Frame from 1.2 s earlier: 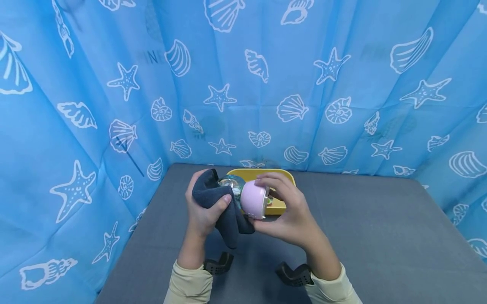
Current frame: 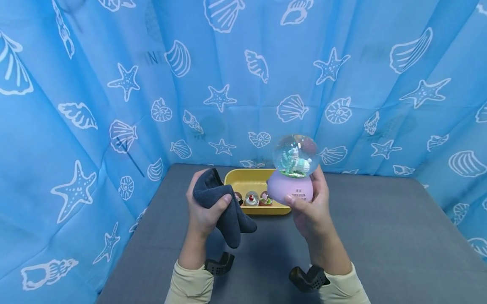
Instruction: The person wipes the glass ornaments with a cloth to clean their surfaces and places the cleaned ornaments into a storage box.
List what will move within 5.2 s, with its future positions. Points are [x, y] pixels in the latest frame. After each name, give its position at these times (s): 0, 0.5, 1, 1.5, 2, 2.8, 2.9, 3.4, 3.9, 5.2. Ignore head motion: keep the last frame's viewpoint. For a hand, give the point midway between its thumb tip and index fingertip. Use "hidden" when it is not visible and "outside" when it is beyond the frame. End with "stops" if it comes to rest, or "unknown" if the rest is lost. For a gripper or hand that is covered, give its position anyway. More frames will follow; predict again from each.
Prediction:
snow globe with pink base: [294, 171] [298, 177] [297, 182] [287, 185] [274, 183] [252, 189] [251, 189] [248, 192] stops
dark gray cloth: [222, 206] [225, 206] [226, 207] [227, 207] [233, 209] [234, 211] [233, 211] [231, 210] stops
left hand: [227, 184] [229, 185] [231, 186] [233, 186] [241, 187] [242, 187] [241, 187] stops
right hand: [296, 175] [300, 172] [300, 172] [296, 175] [288, 179] [266, 190] [264, 191] [262, 196] [263, 191] [264, 182]

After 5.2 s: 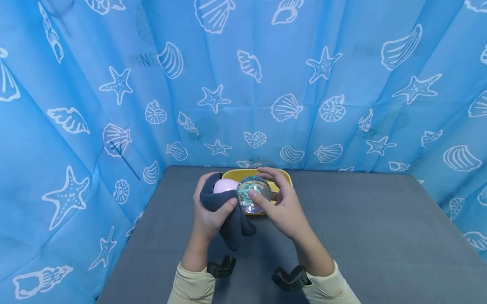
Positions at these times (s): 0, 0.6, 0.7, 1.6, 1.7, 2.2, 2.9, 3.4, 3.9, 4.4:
right hand: [259, 182] [255, 196] [256, 197] [264, 186] [262, 187] [257, 192] [259, 199] [258, 197] [260, 188] [258, 194]

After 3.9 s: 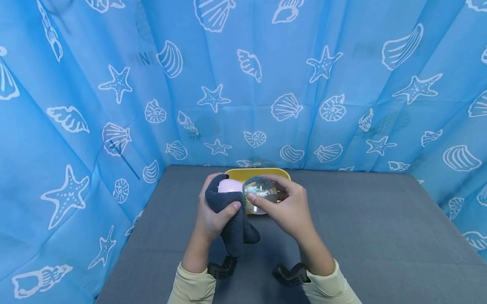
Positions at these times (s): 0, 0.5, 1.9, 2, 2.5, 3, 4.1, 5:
right hand: [260, 187] [258, 194] [261, 194] [261, 192] [264, 188] [262, 190] [260, 201] [261, 191]

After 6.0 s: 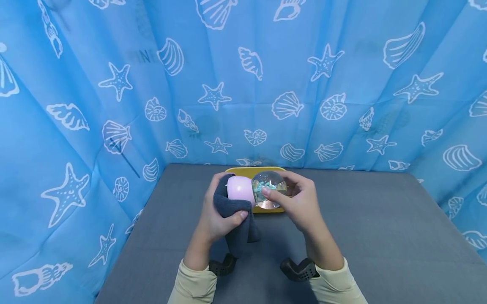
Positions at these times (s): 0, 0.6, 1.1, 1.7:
snow globe with pink base: [256, 190] [271, 177] [278, 175] [279, 173]
dark gray cloth: [234, 215] [228, 214] [227, 219] [234, 231]
left hand: [246, 191] [240, 191] [241, 196] [249, 217]
right hand: [271, 183] [286, 171] [287, 169] [282, 168]

